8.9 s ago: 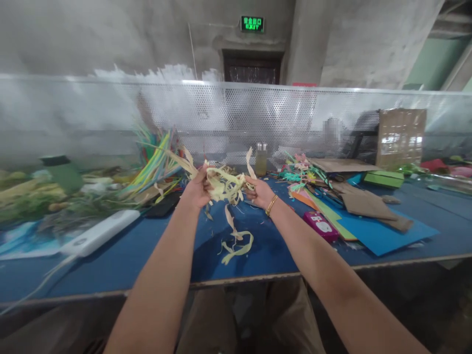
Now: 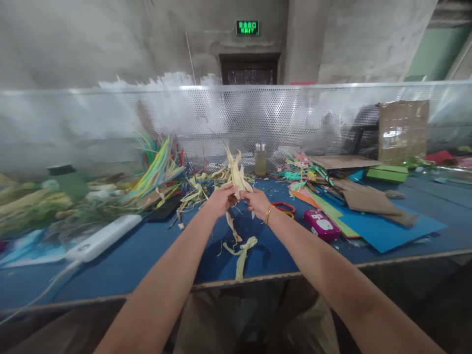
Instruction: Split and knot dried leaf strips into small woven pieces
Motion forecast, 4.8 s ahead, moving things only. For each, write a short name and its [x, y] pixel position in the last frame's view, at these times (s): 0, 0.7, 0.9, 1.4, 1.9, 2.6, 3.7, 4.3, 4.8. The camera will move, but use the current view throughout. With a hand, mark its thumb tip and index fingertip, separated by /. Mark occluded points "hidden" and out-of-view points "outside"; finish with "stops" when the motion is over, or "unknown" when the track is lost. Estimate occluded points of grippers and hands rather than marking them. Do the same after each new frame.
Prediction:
bunch of pale dried leaf strips: [237, 179] [261, 171] [270, 169] [268, 167] [255, 169] [250, 173] [254, 170] [253, 169] [266, 168]
left hand: [239, 188]/[239, 185] [236, 189]/[232, 188] [229, 189]/[226, 185] [200, 192]/[198, 184] [238, 189]/[237, 185] [234, 183]/[239, 184] [246, 198]/[253, 198] [243, 197]/[243, 198] [241, 201]/[239, 204]
right hand: [238, 193]/[243, 193] [255, 177]/[261, 182] [263, 173]/[267, 178] [263, 172]/[267, 176] [248, 180]/[255, 182] [245, 186]/[251, 186] [249, 181]/[254, 184] [248, 184]/[253, 185] [261, 174]/[266, 178]

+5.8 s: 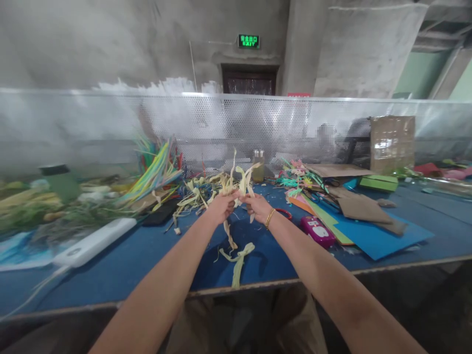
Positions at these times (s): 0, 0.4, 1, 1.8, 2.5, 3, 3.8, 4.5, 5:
bunch of pale dried leaf strips: [242, 185] [231, 184] [231, 184] [238, 186] [243, 188] [248, 192] [202, 174] [194, 170] [205, 175]
tangle of yellow-green leaf strips: [218, 185] [218, 185] [218, 185] [218, 185] [218, 185] [218, 185] [218, 185] [218, 185] [222, 175]
tan dried leaf strip: [229, 233] [229, 233] [229, 233] [229, 233] [229, 233] [229, 233] [224, 226] [220, 224] hidden
left hand: [240, 194]/[236, 194] [234, 191]/[228, 195] [235, 191]/[230, 194] [239, 195]/[236, 195] [243, 195]/[238, 200] [243, 209]/[239, 206] [213, 183]/[209, 184] [207, 181]/[201, 182] [220, 187]/[217, 185]
right hand: [237, 200]/[246, 198] [244, 192]/[248, 193] [245, 194]/[250, 193] [247, 186]/[246, 182] [243, 194]/[247, 191] [261, 182]/[266, 182] [237, 266]/[226, 256] [233, 248]/[230, 243] [225, 220]/[225, 192]

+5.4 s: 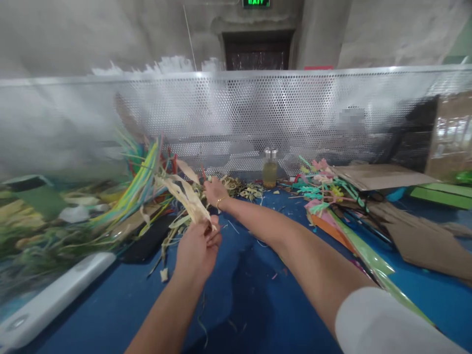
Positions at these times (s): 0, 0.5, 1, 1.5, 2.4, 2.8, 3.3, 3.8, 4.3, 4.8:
bunch of pale dried leaf strips: [192, 204] [214, 205] [226, 213] [232, 217] [267, 205] [252, 234] [261, 226] [259, 228] [259, 227] [261, 223]
tangle of yellow-green leaf strips: [206, 194] [206, 215] stops
red and yellow handled scissors: [293, 257] [293, 257] [295, 263] [325, 301] stops
left hand: [216, 221]/[208, 219] [235, 231]/[229, 226] [248, 243]/[240, 239] [251, 243]/[246, 236] [240, 236]/[238, 245] [246, 236]/[240, 243] [254, 244]/[258, 246] [255, 241]/[246, 249] [255, 240]/[248, 249] [251, 237]/[252, 241]
right hand: [205, 192]/[207, 188] [220, 181]/[213, 172] [262, 247]/[262, 235] [280, 209]/[290, 203] [259, 218]/[266, 221] [251, 238]/[254, 235] [259, 228]/[260, 227] [258, 227]/[258, 224] [258, 227]/[259, 225] [264, 219]/[268, 219]

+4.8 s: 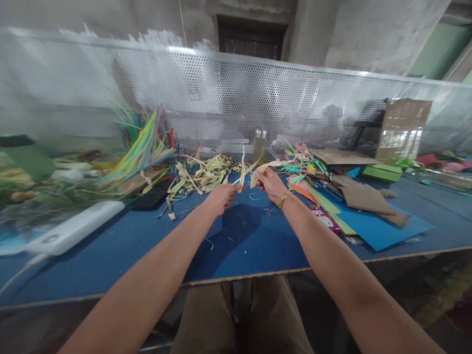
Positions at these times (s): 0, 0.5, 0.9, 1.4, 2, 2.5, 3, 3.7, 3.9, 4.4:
left hand: [243, 185]/[244, 190] [243, 186]/[234, 193] [245, 188]/[240, 195] [245, 184]/[244, 193] [242, 195]/[241, 197] [235, 193]/[241, 191] [234, 183]/[238, 182] [237, 188]/[241, 188] [240, 190]/[242, 189] [244, 191]/[242, 193]
right hand: [254, 172]/[256, 175] [244, 184]/[246, 184] [247, 180]/[250, 181] [247, 180]/[250, 181] [262, 170]/[267, 172] [286, 158]/[286, 161] [251, 181]/[247, 171] [250, 181]/[245, 178] [251, 179]/[246, 176] [251, 176]/[250, 177]

